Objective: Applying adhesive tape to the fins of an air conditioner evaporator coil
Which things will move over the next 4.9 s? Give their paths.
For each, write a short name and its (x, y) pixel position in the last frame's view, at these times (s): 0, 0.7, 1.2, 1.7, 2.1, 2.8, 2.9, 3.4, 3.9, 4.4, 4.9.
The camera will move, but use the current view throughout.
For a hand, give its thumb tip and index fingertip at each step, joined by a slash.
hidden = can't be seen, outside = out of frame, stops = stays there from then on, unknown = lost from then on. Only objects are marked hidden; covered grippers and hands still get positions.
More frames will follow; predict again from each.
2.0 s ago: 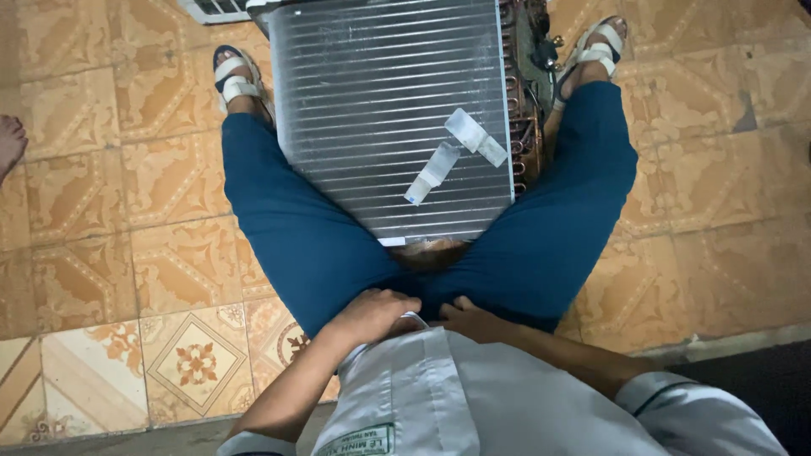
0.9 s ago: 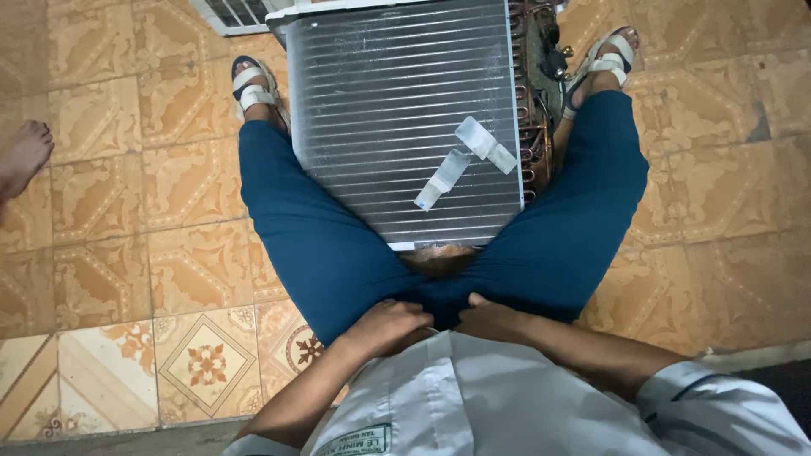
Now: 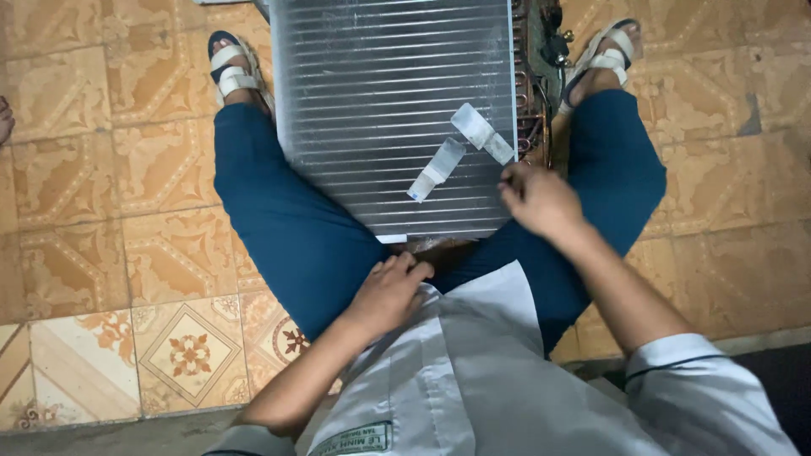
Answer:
narrow bent silver metal strip: (437, 170) (444, 165) (440, 156) (448, 145) (460, 150) stops
wide bent silver metal strip: (482, 133) (484, 132) (479, 147) (498, 111) (499, 124) (487, 135) (485, 136) stops
left hand: (420, 301)/(426, 280) (429, 182)/(412, 179) (424, 178)/(427, 168) (423, 171)/(429, 147) (441, 177)/(444, 165) (445, 177)/(447, 160) (446, 179)/(447, 162) (447, 179)/(448, 162) (446, 182)/(452, 168) (455, 191)/(455, 163) (458, 190)/(461, 163)
right hand: (505, 195)/(505, 186) (488, 138)/(508, 130) (482, 156)/(507, 154) (531, 130)/(516, 108) (501, 131)/(524, 133) (511, 152)/(512, 125) (510, 153)/(512, 128) (499, 155)/(508, 130) (497, 163)/(503, 135) (502, 150)/(496, 127) (510, 154)/(497, 124)

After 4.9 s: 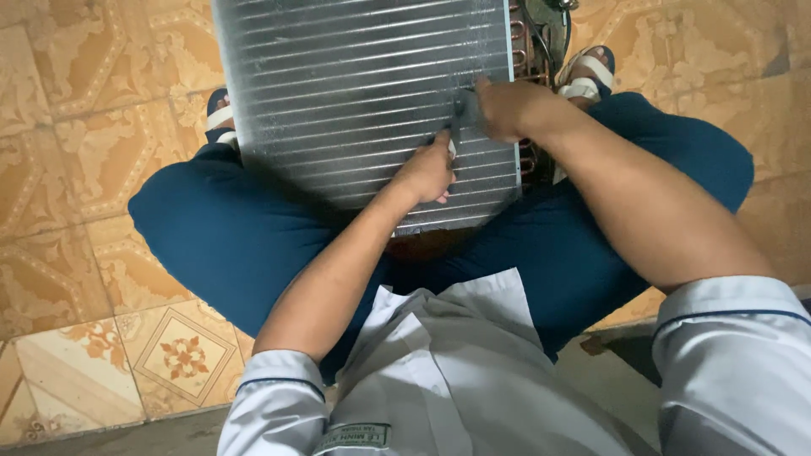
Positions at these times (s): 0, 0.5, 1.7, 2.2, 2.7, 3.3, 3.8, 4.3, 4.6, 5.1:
wide bent silver metal strip: (473, 109) (473, 106) (472, 111) (469, 106) (471, 107) (472, 110) (477, 111) (489, 107) (492, 107) (484, 92)
left hand: (448, 175)/(451, 140) (428, 170)/(433, 142) (430, 165)/(434, 132) (436, 169)/(434, 139) (441, 171)/(437, 139) (438, 169)/(440, 146) (438, 169)/(446, 137) (436, 152)/(435, 136) (439, 159)/(430, 118) (443, 141)/(440, 130)
right hand: (509, 127)/(492, 87) (497, 105)/(495, 89) (498, 109)/(496, 95) (495, 110)/(494, 92) (498, 109)/(493, 91) (502, 121)/(495, 95) (510, 122)/(497, 96) (527, 120)/(523, 116) (518, 108)/(517, 104) (510, 93)/(500, 90)

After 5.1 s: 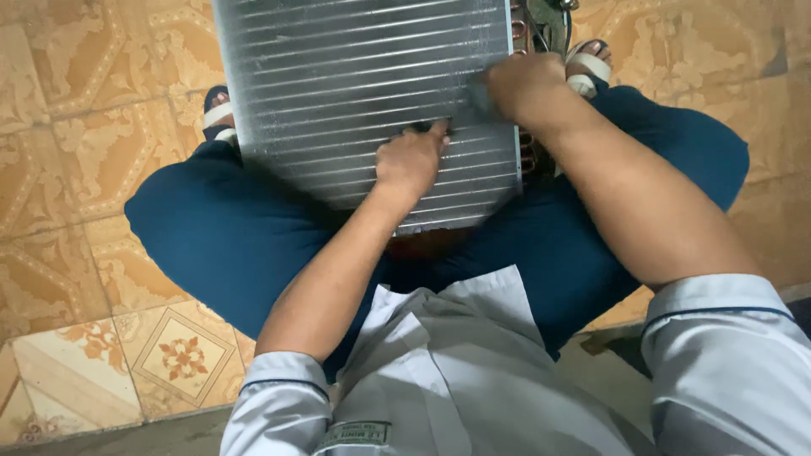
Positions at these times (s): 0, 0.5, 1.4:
narrow bent silver metal strip: (438, 130) (436, 139) (394, 39)
wide bent silver metal strip: (483, 95) (486, 95) (519, 3)
left hand: (442, 143)/(440, 132) (418, 151)/(413, 137) (400, 97)/(372, 40)
right hand: (508, 96)/(498, 94) (510, 90)/(512, 91) (525, 56)/outside

